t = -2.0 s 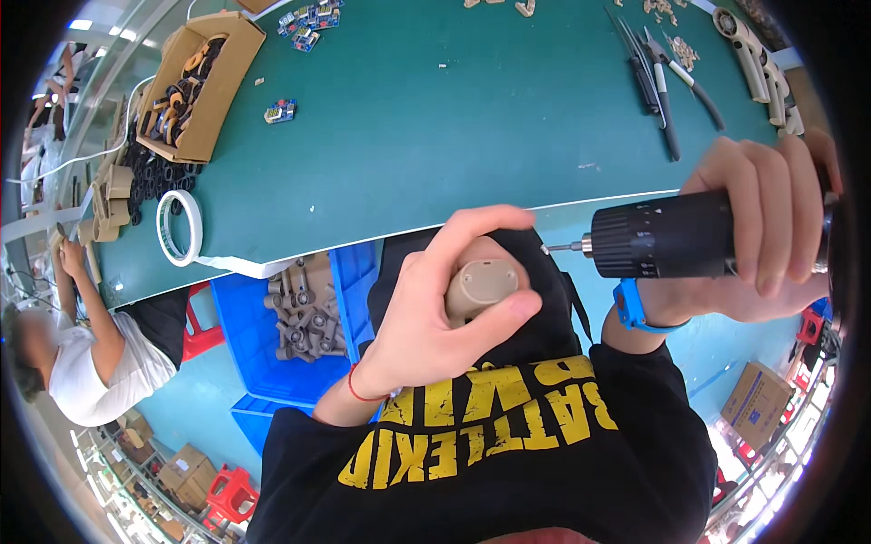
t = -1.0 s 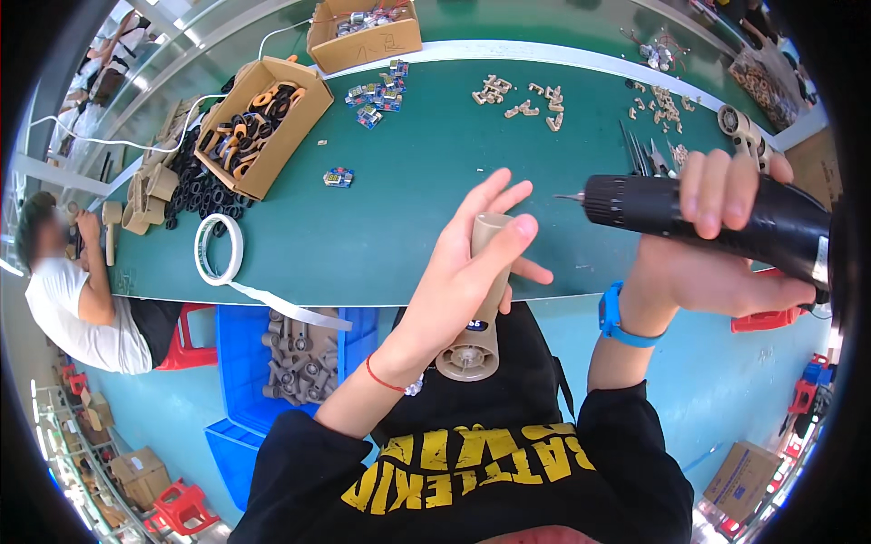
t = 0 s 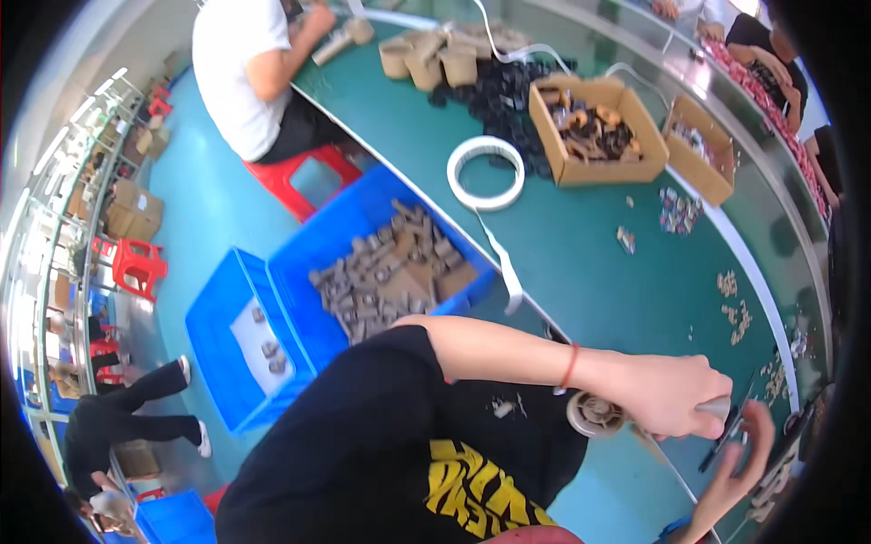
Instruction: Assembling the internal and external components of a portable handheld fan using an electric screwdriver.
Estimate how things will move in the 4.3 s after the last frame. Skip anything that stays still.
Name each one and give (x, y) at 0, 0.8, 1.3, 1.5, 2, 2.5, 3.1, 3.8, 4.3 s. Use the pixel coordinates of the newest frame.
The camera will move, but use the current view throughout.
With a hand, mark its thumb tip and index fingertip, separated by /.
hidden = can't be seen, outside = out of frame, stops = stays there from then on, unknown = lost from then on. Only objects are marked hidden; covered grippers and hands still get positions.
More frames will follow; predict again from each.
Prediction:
black electric screwdriver: hidden hidden hidden hidden hidden hidden (774, 459) (771, 409) (758, 372)
beige handheld fan body: (640, 412) (651, 368) (651, 359) (656, 368) stops
beige fan handle cover: (708, 408) (682, 402) (723, 390) (728, 395) (724, 384) stops
left hand: (709, 438)/(698, 422) (655, 411)/(670, 373) (636, 367)/(673, 347) (632, 368)/(665, 353) (635, 360)/(664, 350) (637, 363)/(667, 349) (643, 363)/(671, 345) stops
right hand: (736, 457)/(763, 422) (666, 419)/(697, 402) (725, 431)/(743, 422) (726, 422)/(736, 426) (677, 411)/(696, 403) (695, 419)/(709, 410) (760, 466)/(781, 462) unknown

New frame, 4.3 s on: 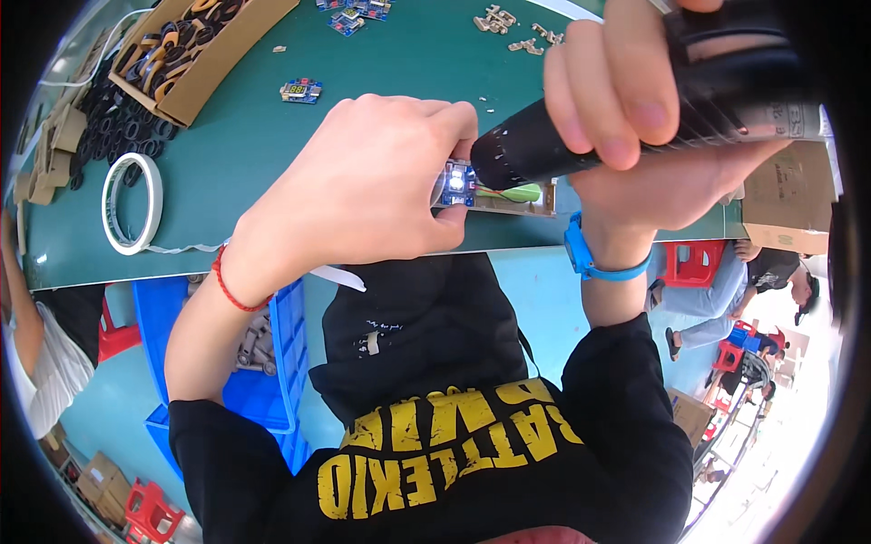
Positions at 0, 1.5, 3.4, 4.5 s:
black electric screwdriver: (640, 112) (751, 149) (720, 184) (720, 184)
beige handheld fan body: (472, 186) (461, 179) (451, 184) (453, 192)
left hand: (438, 201)/(449, 147) (434, 202)/(460, 113) (418, 213)/(430, 160) (424, 198)/(428, 172)
right hand: (811, 150)/outside (812, 226)/(768, 77) (471, 218)/(492, 178) (469, 225)/(492, 184)

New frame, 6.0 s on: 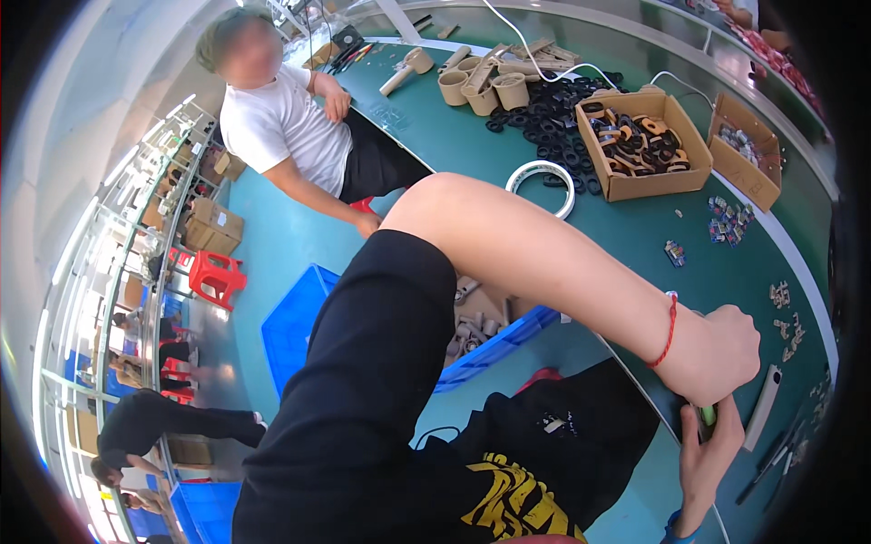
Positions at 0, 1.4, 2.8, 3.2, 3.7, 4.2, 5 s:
beige handheld fan body: (705, 401) hidden (706, 342) (690, 334) hidden hidden hidden
left hand: (695, 393)/(700, 374) (705, 329)/(704, 315) (687, 347)/(696, 342) (700, 347)/(706, 317) (404, 436)/(407, 428) (445, 542)/(458, 538) (217, 533)/(202, 537)
right hand: (693, 411)/(713, 386) (653, 349)/(661, 321) (692, 401)/(735, 355) (687, 401)/(706, 378) (469, 411)/(473, 372) (338, 459)/(340, 434) (314, 446)/(321, 433)

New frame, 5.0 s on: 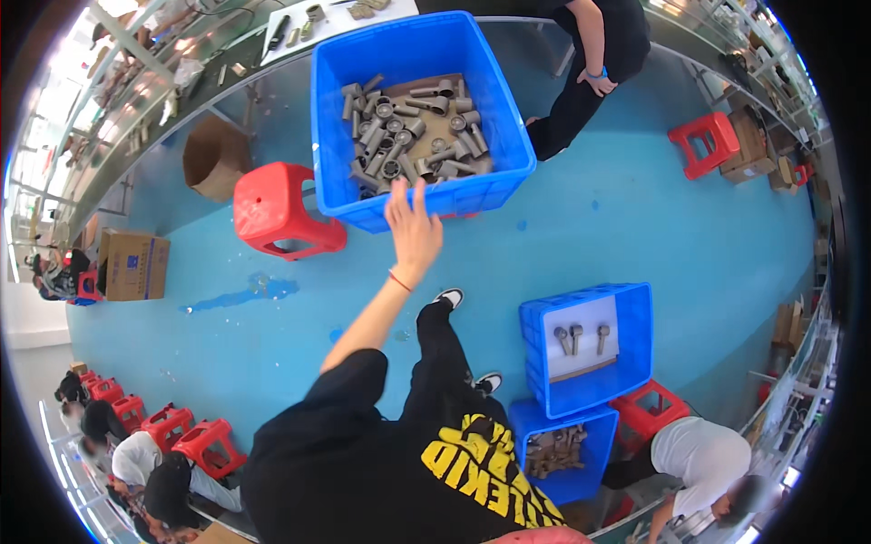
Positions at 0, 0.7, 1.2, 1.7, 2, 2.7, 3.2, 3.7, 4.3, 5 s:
left hand: (434, 217)/(421, 182) (412, 165)/(418, 136) (566, 472)/(541, 492) (481, 486)/(500, 473) (494, 484)/(499, 484) (474, 521)/(477, 521) outside outside stops
right hand: (525, 412)/(532, 410) (398, 465)/(397, 463) (356, 471)/(359, 466) (442, 490)/(438, 489) (463, 488)/(461, 487) (453, 528)/(455, 526) outside outside outside outside

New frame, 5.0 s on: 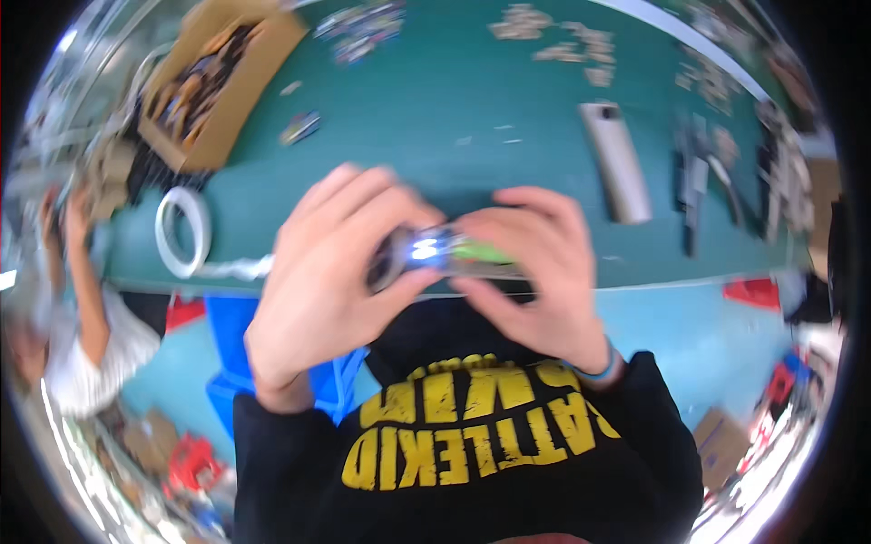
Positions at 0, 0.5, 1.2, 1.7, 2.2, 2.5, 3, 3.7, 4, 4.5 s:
black electric screwdriver: (769, 170) (769, 170) (769, 170) (769, 170) (769, 170) (788, 184) (802, 217) (701, 334) (649, 464) (646, 140)
beige handheld fan body: (442, 252) (403, 226) (455, 259) (458, 249) (467, 242) (457, 256) (468, 244) (467, 251) (469, 246) (475, 253)
left hand: (416, 278)/(418, 225) (409, 257)/(407, 218) (455, 275)/(462, 233) (473, 268)/(466, 219) (501, 255)/(478, 209) (484, 263)/(479, 226) (457, 255)/(469, 221) (458, 260)/(466, 223) (456, 260)/(465, 220) (454, 267)/(465, 226)
right hand: (473, 278)/(469, 229) (677, 353)/(686, 341) (635, 390)/(624, 343) (718, 177)/(735, 151) (710, 108)/(726, 78) (778, 188)/(791, 173) (797, 177)/(806, 178) (787, 238)/(763, 87) (743, 201)/(726, 98) (567, 57)/outside

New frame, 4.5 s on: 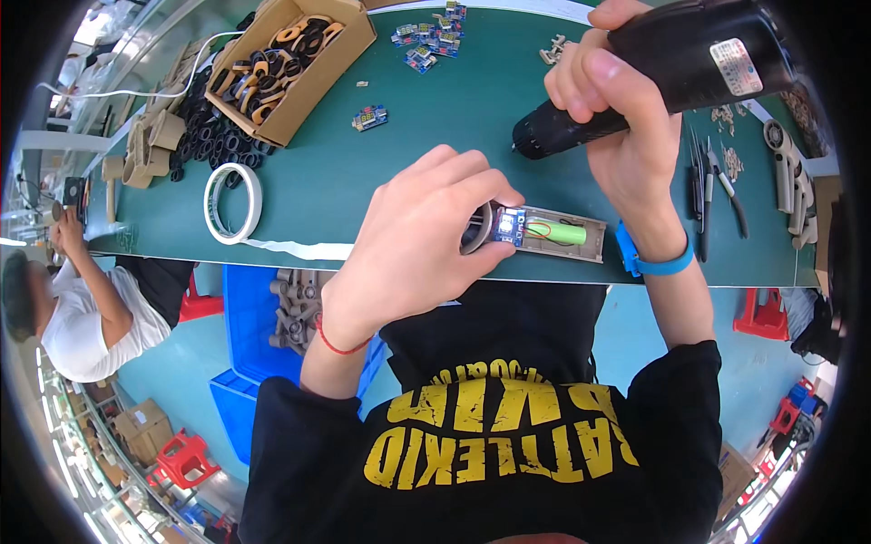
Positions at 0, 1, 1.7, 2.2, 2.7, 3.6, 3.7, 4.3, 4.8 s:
black electric screwdriver: (653, 75) hidden hidden (729, 225) (649, 168) (544, 249) (556, 250) (582, 197) hidden
left hand: (493, 247)/(507, 207) (527, 200)/(532, 189) (543, 224)/(539, 178) (497, 234)/(510, 196) (499, 233)/(502, 196) (503, 231)/(511, 188) (504, 230)/(510, 188) (505, 228)/(505, 192) (489, 230)/(507, 194)
right hand: (600, 49)/(591, 5) (771, 166)/(760, 115) (779, 198)/(766, 140) (772, 216)/(767, 108) (670, 164)/(633, 56) (605, 176)/(593, 127) (604, 175)/(592, 126) (588, 141)/(573, 106) (771, 160)/(742, 82)

